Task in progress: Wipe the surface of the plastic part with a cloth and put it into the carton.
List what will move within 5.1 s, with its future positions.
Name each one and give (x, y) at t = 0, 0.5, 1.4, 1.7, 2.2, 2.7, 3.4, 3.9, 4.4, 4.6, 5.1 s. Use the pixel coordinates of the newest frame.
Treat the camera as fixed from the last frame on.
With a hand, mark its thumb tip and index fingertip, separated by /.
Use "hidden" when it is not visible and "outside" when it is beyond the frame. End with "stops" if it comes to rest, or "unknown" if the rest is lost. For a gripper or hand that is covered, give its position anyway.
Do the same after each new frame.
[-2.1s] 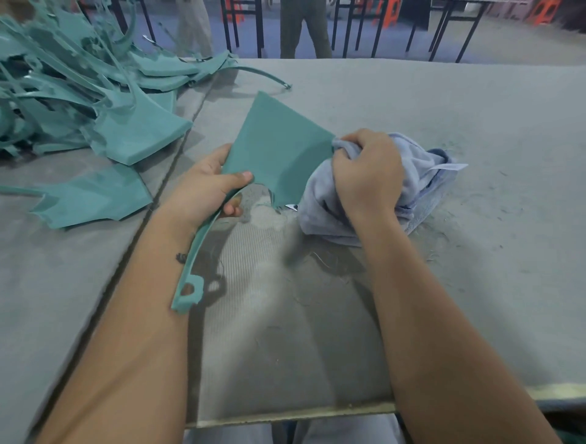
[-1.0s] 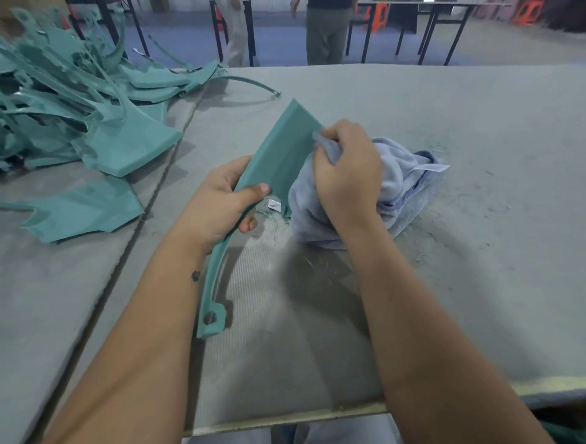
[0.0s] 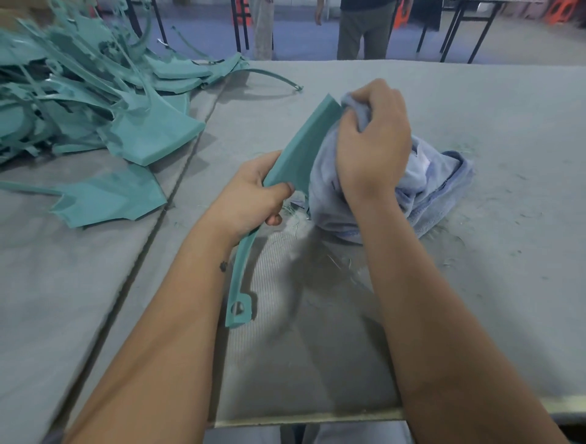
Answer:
teal plastic panel with curved arm: (300, 157) (314, 159) (299, 142) (297, 151) (298, 140) (278, 137) (302, 122) (289, 129) (269, 125) (207, 106) (182, 114)
light blue cloth: (385, 179) (393, 192) (387, 189) (394, 191) (391, 190) (386, 187) (379, 191) (385, 192) (387, 193) (377, 194) (382, 194)
left hand: (286, 189)/(308, 166) (286, 191)/(306, 173) (267, 147)/(297, 170) (259, 142)/(287, 170) (269, 152)/(285, 170) (252, 148)/(266, 144) (259, 147)/(299, 147) (264, 156)/(289, 151) (260, 169)/(269, 159) (208, 150)/(217, 146) (192, 151)/(203, 157)
right hand: (359, 112)/(351, 105) (384, 140)/(373, 131) (286, 180)/(271, 181) (331, 179)/(312, 187) (307, 187)/(294, 184) (336, 143)/(326, 141) (283, 162)/(282, 164) (269, 234)/(268, 232) (262, 232)/(264, 228) (283, 180)/(280, 178) (276, 225)/(270, 227)

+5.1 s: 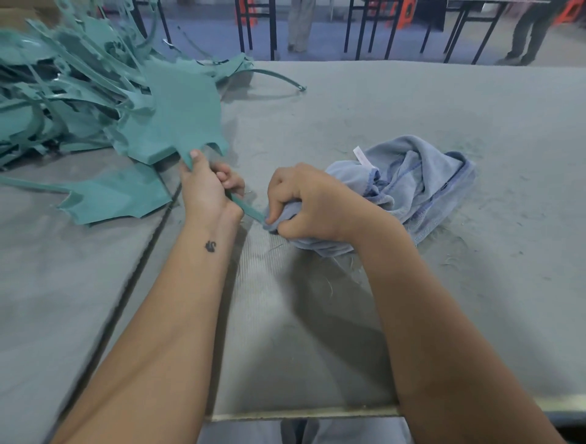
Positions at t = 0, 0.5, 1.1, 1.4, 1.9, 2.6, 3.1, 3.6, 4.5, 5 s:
teal plastic panel with curved arm: (188, 114) (293, 61) (283, 87) (308, 103) (313, 111) (350, 100) (332, 102) (285, 109) (264, 149) (279, 136)
light blue cloth: (385, 194) (375, 184) (388, 180) (388, 193) (390, 195) (393, 187) (383, 187) (379, 195) (391, 187) (386, 192)
left hand: (197, 150)/(208, 156) (257, 125)/(257, 86) (285, 148)/(286, 144) (302, 165)/(307, 167) (296, 171)/(301, 181) (274, 132)/(264, 120) (297, 147)/(302, 152) (281, 130)/(302, 130) (220, 143)/(217, 144) (257, 121)/(296, 131)
right hand: (280, 224)/(274, 227) (338, 137)/(341, 128) (382, 122)/(383, 121) (327, 147)/(320, 140) (324, 157)/(315, 152) (386, 129)/(388, 129) (368, 131)/(370, 132) (310, 175)/(325, 125) (380, 135)/(395, 124) (290, 162)/(293, 155)

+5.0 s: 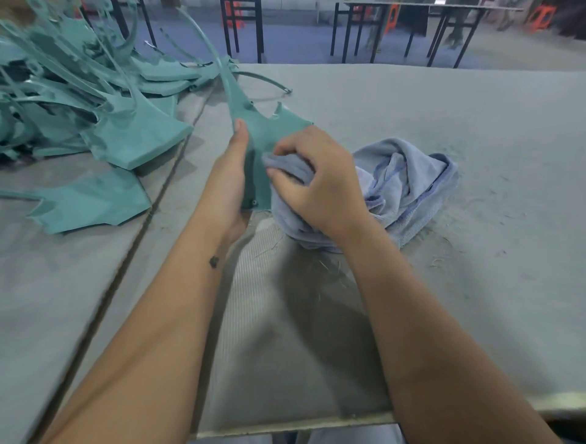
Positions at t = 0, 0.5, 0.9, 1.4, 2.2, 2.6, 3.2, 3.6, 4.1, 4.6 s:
teal plastic panel with curved arm: (263, 139) (263, 160) (256, 142) (264, 154) (251, 137) (264, 165) (260, 174) (256, 153) (252, 149) (251, 143)
light blue cloth: (371, 194) (377, 188) (366, 192) (367, 172) (363, 190) (372, 182) (374, 190) stops
left hand: (239, 123)/(280, 134) (234, 134)/(255, 135) (230, 134)/(261, 135) (250, 138)/(263, 126) (241, 140)/(263, 139) (235, 140)/(249, 131) (225, 152)/(242, 148) (215, 145)/(241, 139) (215, 141)/(242, 135) (211, 139)/(240, 136)
right hand: (274, 165)/(277, 158) (342, 138)/(354, 130) (260, 189)/(256, 175) (314, 121)/(320, 105) (281, 165)/(272, 164) (346, 145)/(346, 126) (336, 161)/(323, 164) (317, 162)/(307, 156) (286, 169)/(287, 172) (282, 174)/(280, 172)

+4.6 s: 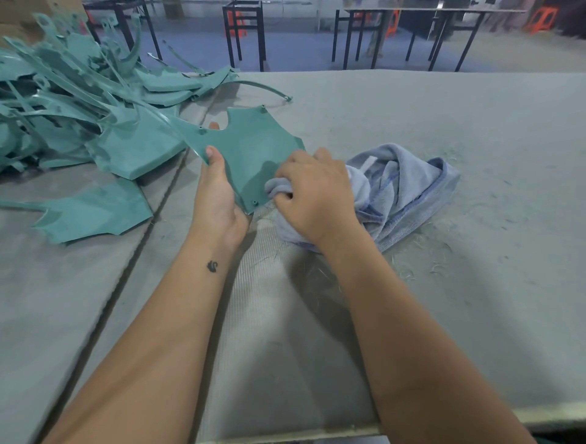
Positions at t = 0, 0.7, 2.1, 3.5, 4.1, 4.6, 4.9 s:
teal plastic panel with curved arm: (249, 151) (248, 155) (258, 149) (299, 209) (289, 218) (245, 154) (246, 150)
light blue cloth: (374, 197) (373, 197) (364, 197) (383, 187) (380, 191) (361, 197) (359, 197)
left hand: (209, 148)/(238, 144) (207, 140)/(221, 131) (223, 155)/(251, 150) (282, 168)/(300, 175) (274, 178)/(292, 189) (196, 153)/(225, 143) (208, 146)/(226, 138)
right hand: (279, 181)/(278, 179) (304, 166)/(295, 158) (257, 200)/(258, 192) (311, 151)/(313, 165) (303, 148)/(302, 145) (329, 143)/(325, 148) (314, 145)/(316, 147)

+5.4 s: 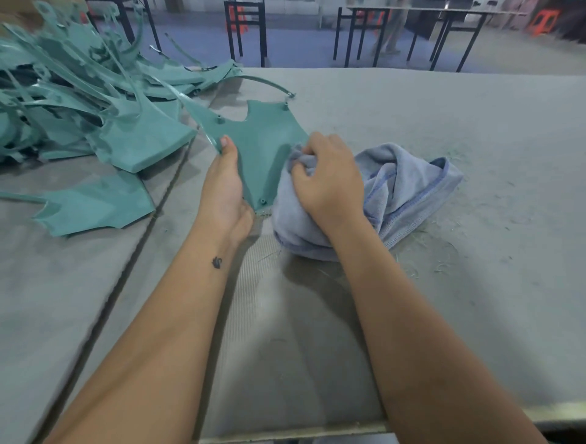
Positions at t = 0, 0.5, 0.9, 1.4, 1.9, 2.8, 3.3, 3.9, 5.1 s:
teal plastic panel with curved arm: (261, 146) (269, 162) (269, 166) (259, 162) (262, 144) (333, 133) outside outside hidden
light blue cloth: (366, 199) (381, 166) (386, 194) (399, 172) (404, 168) (410, 185) stops
left hand: (228, 140)/(258, 136) (231, 144)/(246, 146) (235, 149)/(250, 147) (222, 145)/(231, 146) (254, 160)/(245, 145) (228, 138)/(235, 147) (490, 219)/(522, 233) outside (426, 201)/(462, 200)
right hand: (295, 159)/(300, 160) (408, 80)/(410, 85) (341, 105)/(349, 88) (347, 149)/(349, 158) (361, 165)/(363, 161) (359, 147)/(347, 149) outside outside (433, 193)/(436, 212)

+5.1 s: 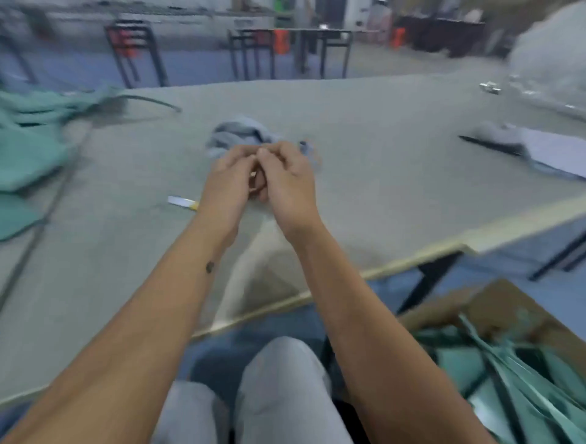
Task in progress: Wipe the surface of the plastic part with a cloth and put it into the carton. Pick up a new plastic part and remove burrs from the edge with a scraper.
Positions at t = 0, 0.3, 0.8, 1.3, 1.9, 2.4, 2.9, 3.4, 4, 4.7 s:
yellow-handled scraper blade: (190, 204) (190, 204) (199, 200) (191, 174) (178, 150) (238, 159) (202, 169) (202, 169) (202, 164) (192, 161)
teal plastic panel with curved arm: (14, 217) (14, 217) outside (28, 180) (114, 163) (185, 146) (141, 153) (149, 164) (144, 152) (146, 152)
left hand: (258, 162)/(275, 156) (108, 194)/(121, 183) (60, 218)/(66, 213) (73, 166)/(71, 165) (95, 164)/(83, 144) (124, 170)/(134, 176) (134, 180)/(134, 166) (138, 182)/(139, 172) (134, 173)/(138, 162) (135, 174)/(140, 163)
right hand: (262, 156)/(259, 166) (180, 165)/(183, 174) (203, 201)/(208, 194) (203, 180)/(196, 181) (161, 157)/(161, 155) (226, 157)/(224, 163) (195, 165)/(189, 178) (205, 164)/(203, 179) (207, 159)/(200, 174) (200, 165)/(197, 180)

